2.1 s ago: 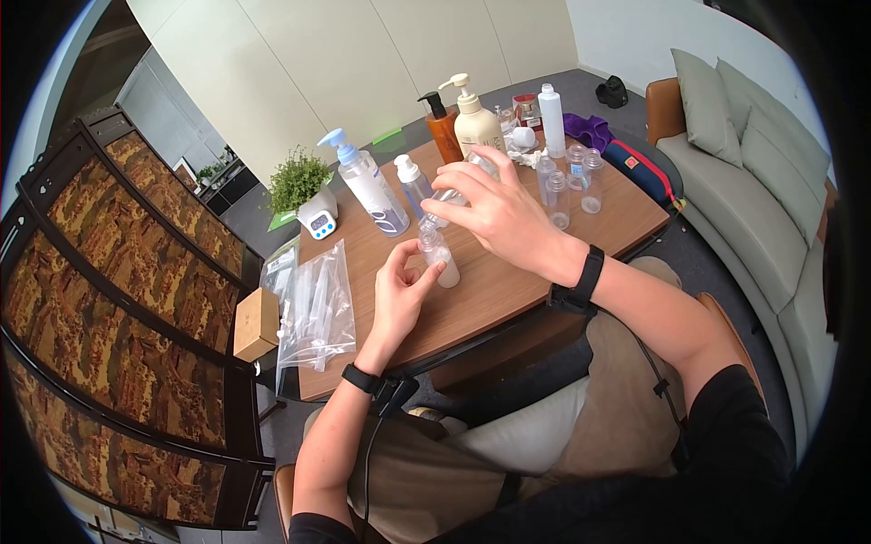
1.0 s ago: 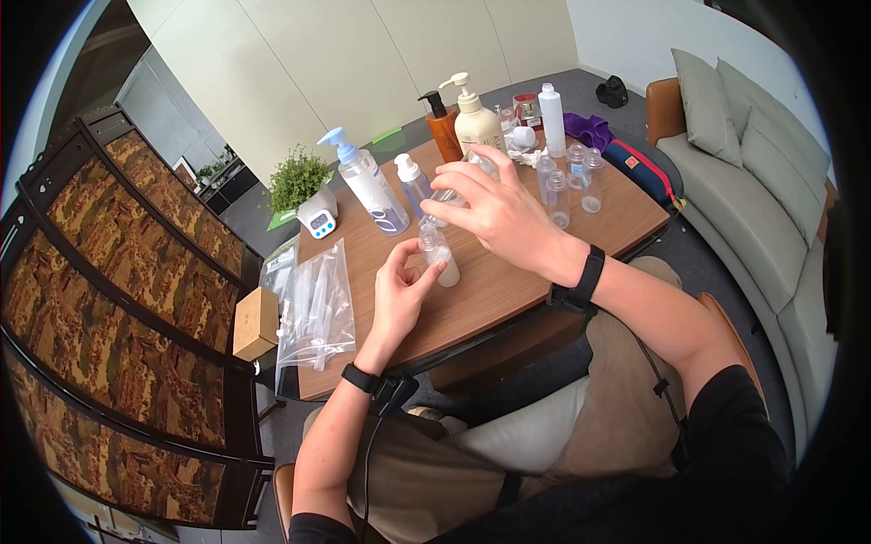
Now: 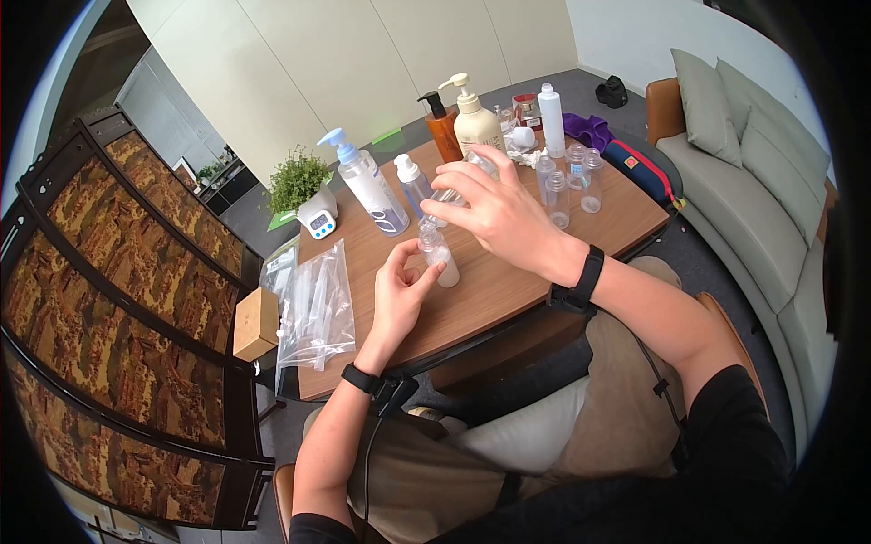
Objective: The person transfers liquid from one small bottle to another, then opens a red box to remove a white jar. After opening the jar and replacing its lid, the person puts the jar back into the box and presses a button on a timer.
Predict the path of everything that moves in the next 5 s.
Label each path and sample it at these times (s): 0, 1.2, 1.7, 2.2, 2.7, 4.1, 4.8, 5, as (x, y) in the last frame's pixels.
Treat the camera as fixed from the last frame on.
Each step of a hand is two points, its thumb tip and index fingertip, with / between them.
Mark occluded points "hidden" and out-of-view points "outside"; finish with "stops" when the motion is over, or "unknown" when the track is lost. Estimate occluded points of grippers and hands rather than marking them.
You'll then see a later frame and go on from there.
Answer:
small clear plastic bottle: (449, 200) (455, 212) (453, 233) (446, 236) stops
small clear plastic bottle: hidden hidden (439, 259) (441, 262) (440, 264) (437, 245) (464, 183) (461, 189)
right hand: (458, 216)/(432, 205) (461, 224)/(446, 201) (452, 243)/(447, 211) (447, 246)/(439, 219) (470, 224)/(464, 214) (436, 254)/(430, 227) (455, 198)/(461, 173) (452, 204)/(457, 177)

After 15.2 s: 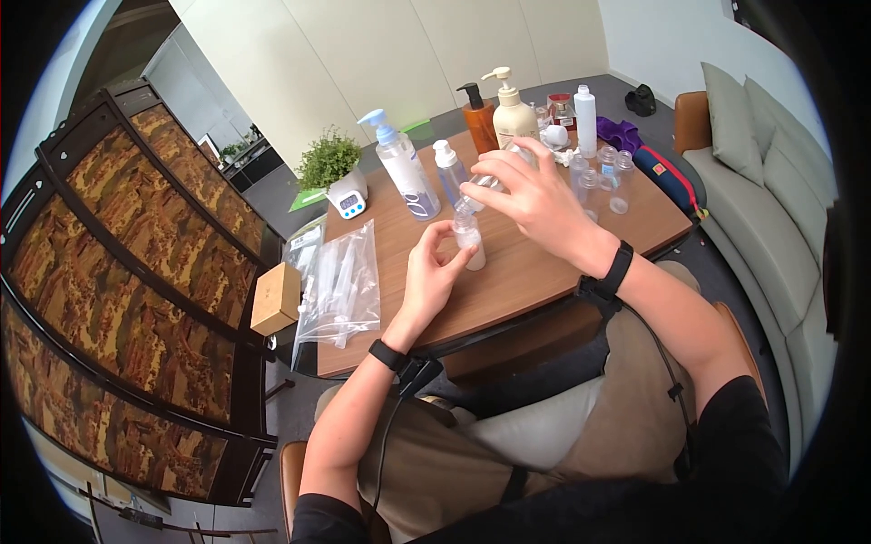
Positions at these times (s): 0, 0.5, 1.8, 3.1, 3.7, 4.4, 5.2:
small clear plastic bottle: (483, 189) (483, 188) (478, 193) (499, 227) stops
left hand: (474, 247)/(459, 226) (474, 247)/(458, 226) (474, 247)/(457, 225) (382, 384)/(381, 390) (425, 352)/(416, 385) (437, 349)/(418, 373) (432, 352)/(416, 376)
right hand: (498, 199)/(471, 187) (499, 201)/(471, 188) (507, 196)/(468, 184) (527, 229)/(528, 182) (547, 222)/(563, 238) (533, 196)/(554, 206) unknown

